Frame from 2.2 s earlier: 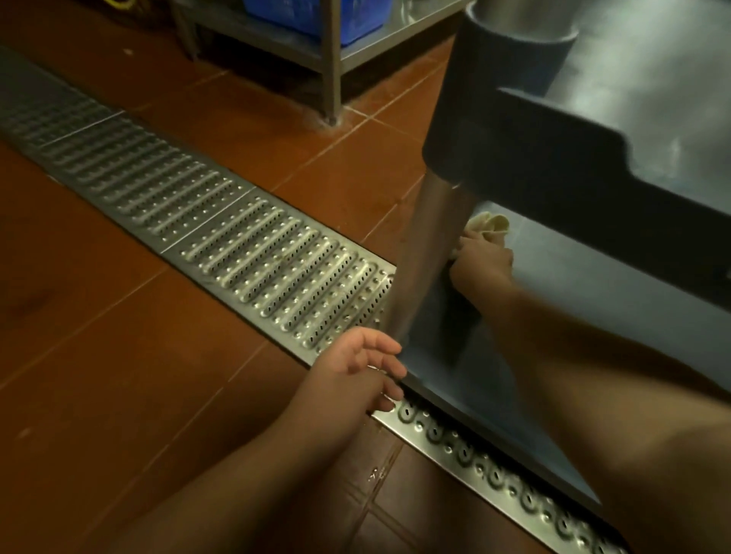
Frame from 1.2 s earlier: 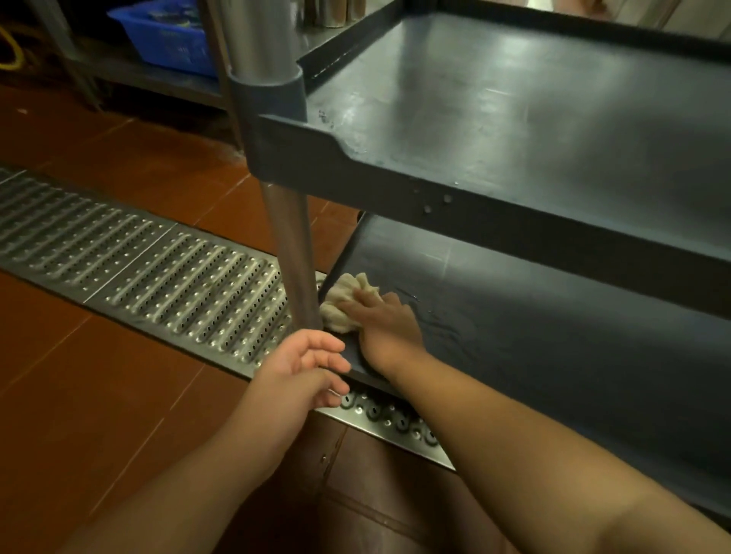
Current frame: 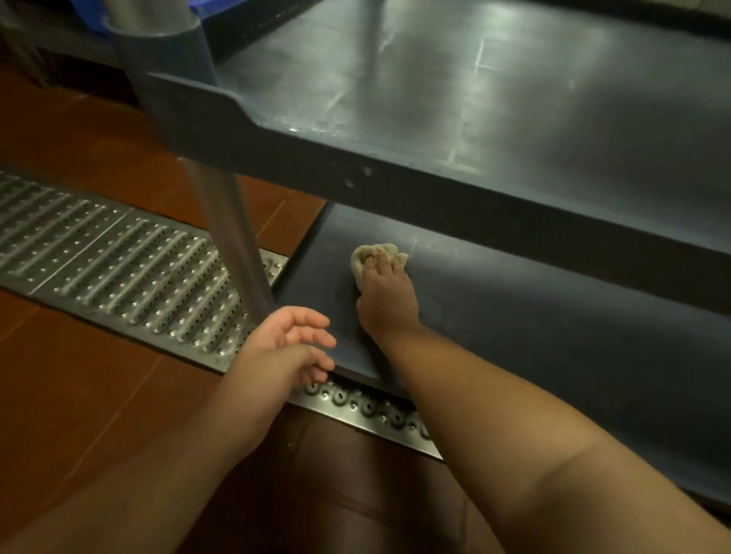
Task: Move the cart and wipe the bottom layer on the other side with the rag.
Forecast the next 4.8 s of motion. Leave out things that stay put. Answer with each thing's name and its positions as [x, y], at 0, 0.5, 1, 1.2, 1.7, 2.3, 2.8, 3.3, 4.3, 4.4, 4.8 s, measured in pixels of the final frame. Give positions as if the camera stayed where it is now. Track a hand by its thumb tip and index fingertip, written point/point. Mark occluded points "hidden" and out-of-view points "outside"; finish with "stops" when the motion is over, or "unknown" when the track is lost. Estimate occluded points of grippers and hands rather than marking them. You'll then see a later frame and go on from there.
off-white cloth rag: [375, 262] [491, 307] [623, 352] [699, 379] outside [704, 380] [482, 309] [320, 266] [713, 393] outside outside
left hand: [316, 360]/[330, 328] [433, 360]/[452, 331] [551, 383]/[583, 360] [591, 410]/[626, 389] [607, 408]/[645, 390] [527, 374]/[558, 349] [322, 400]/[334, 358] [165, 411]/[192, 369] [595, 439]/[596, 396] [611, 440]/[615, 402] [605, 446]/[609, 406]
right hand: [369, 293]/[372, 258] [489, 342]/[485, 303] [618, 387]/[616, 344] [693, 414]/[690, 372] outside [672, 408]/[680, 368] [454, 333]/[465, 296] [296, 295]/[292, 262] [711, 430]/[694, 386] outside outside

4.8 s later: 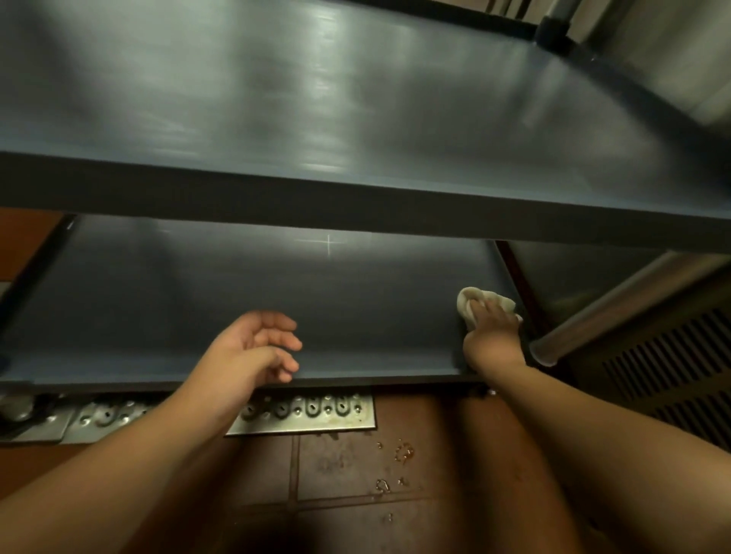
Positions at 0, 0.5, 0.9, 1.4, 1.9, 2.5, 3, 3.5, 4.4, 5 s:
off-white cloth rag: [483, 304] [310, 305] [93, 306] [52, 323] [291, 312] [494, 306] [481, 296] [474, 283] [347, 281] [122, 290]
left hand: [284, 366]/[296, 331] [85, 402]/[98, 361] outside outside [169, 383]/[186, 347] [302, 370]/[320, 341] [314, 369]/[321, 339] [265, 362]/[277, 334] [35, 415]/[47, 378] outside
right hand: [474, 337]/[469, 308] [287, 342]/[293, 302] [71, 352]/[70, 300] [65, 364]/[40, 325] [307, 348]/[286, 310] [489, 331]/[499, 327] [473, 318]/[485, 299] [463, 304]/[471, 278] [333, 309]/[341, 294] [124, 321]/[99, 292]

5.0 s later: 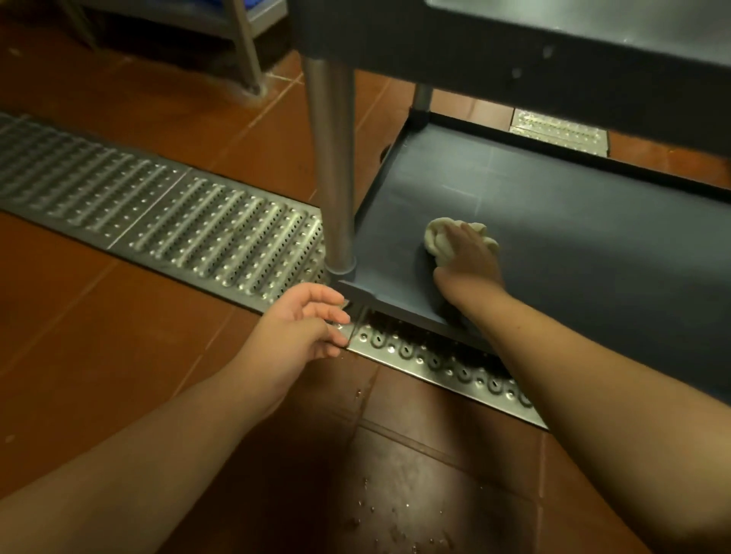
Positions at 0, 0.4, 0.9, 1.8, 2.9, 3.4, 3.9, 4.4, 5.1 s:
off-white cloth rag: [453, 238] [365, 224] [371, 261] [550, 334] outside outside outside outside outside
left hand: [331, 338]/[343, 307] [324, 326]/[333, 301] [347, 341]/[347, 296] [529, 351]/[529, 333] [637, 377]/[660, 352] [633, 369]/[632, 343] [634, 338]/[652, 310] [628, 351]/[645, 321] [705, 376]/[723, 344]
right hand: [447, 266]/[432, 234] [365, 247]/[357, 213] [373, 286]/[359, 255] [569, 341]/[547, 341] outside outside outside outside outside

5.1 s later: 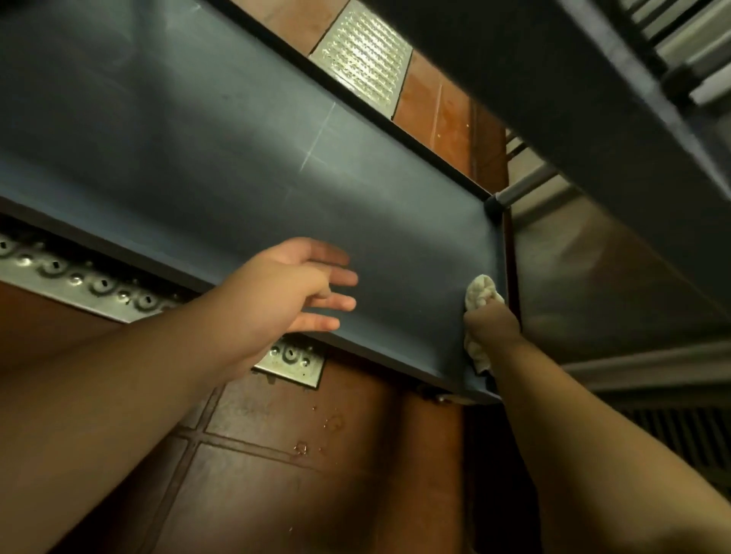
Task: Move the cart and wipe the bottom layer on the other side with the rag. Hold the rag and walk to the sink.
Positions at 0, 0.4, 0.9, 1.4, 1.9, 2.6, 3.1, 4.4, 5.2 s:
off-white cloth rag: [481, 302] [430, 274] [265, 211] [458, 309] [92, 134] [281, 182] outside hidden hidden
left hand: [324, 293]/[350, 262] [321, 277]/[350, 243] [171, 243]/[213, 210] [90, 224]/[140, 200] outside outside outside unknown
right hand: [467, 317]/[481, 306] [403, 297]/[427, 270] [249, 253]/[259, 202] [446, 341]/[467, 305] [54, 179]/[88, 120] [258, 198]/[277, 178] outside unknown

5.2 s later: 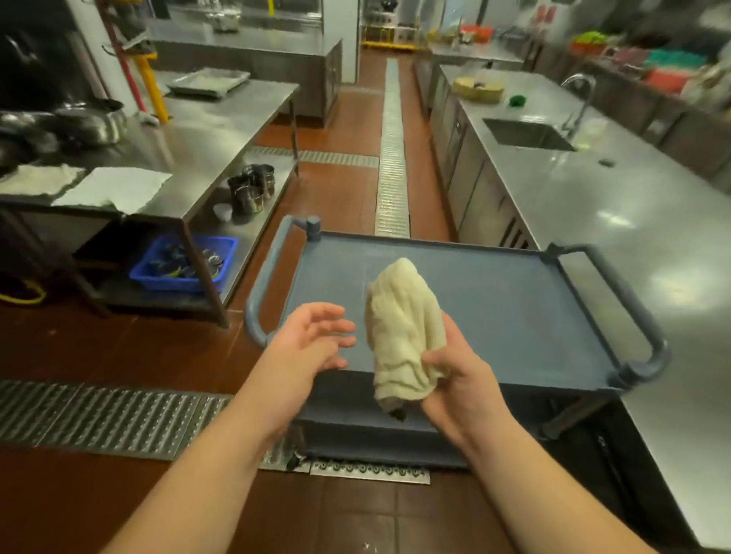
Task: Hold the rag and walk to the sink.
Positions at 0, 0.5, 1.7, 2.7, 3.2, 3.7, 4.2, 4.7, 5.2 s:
off-white cloth rag: [403, 332] [450, 312] [77, 331] [144, 184] [199, 130] [278, 114] [340, 96] [367, 82] [405, 77]
left hand: [332, 347]/[345, 317] [485, 331]/[452, 271] outside [120, 139]/[142, 156] [193, 97]/[205, 111] [266, 97]/[274, 100] [317, 83]/[317, 83] [357, 72]/[358, 70] [400, 65]/[402, 65]
right hand: [420, 362]/[400, 305] [469, 352]/[449, 284] [158, 287]/[147, 282] [122, 188]/[125, 145] [196, 121]/[193, 111] [315, 92]/[308, 96] [376, 81]/[369, 85] [403, 78]/[397, 80] [435, 77]/[430, 78]

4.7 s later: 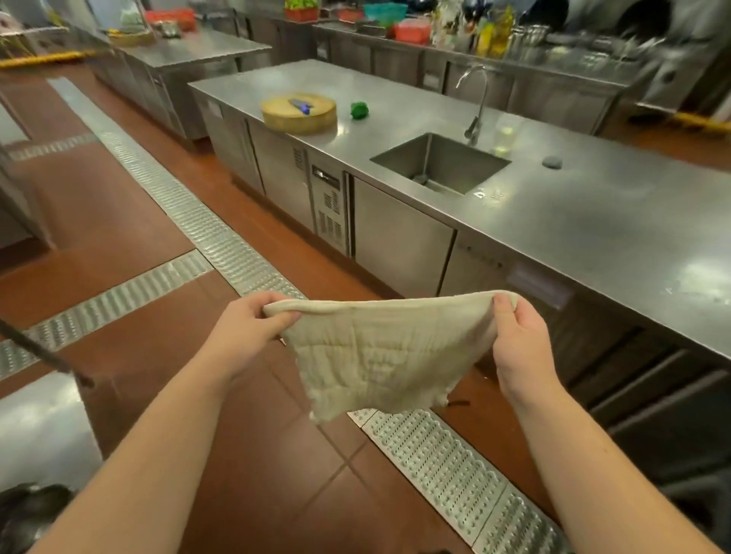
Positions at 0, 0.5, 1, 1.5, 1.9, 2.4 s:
off-white cloth rag: [386, 352] [363, 223] [357, 166] [378, 138] [403, 153] [404, 177]
left hand: [298, 318]/[299, 314] [310, 190]/[312, 188] [324, 145]/[326, 143] [356, 123]/[358, 124] [389, 134]/[391, 134] [397, 156]/[401, 154]
right hand: [503, 295]/[479, 301] [443, 201]/[428, 204] [414, 161]/[406, 163] [419, 137]/[414, 142] [443, 151]/[437, 154] [447, 182]/[447, 185]

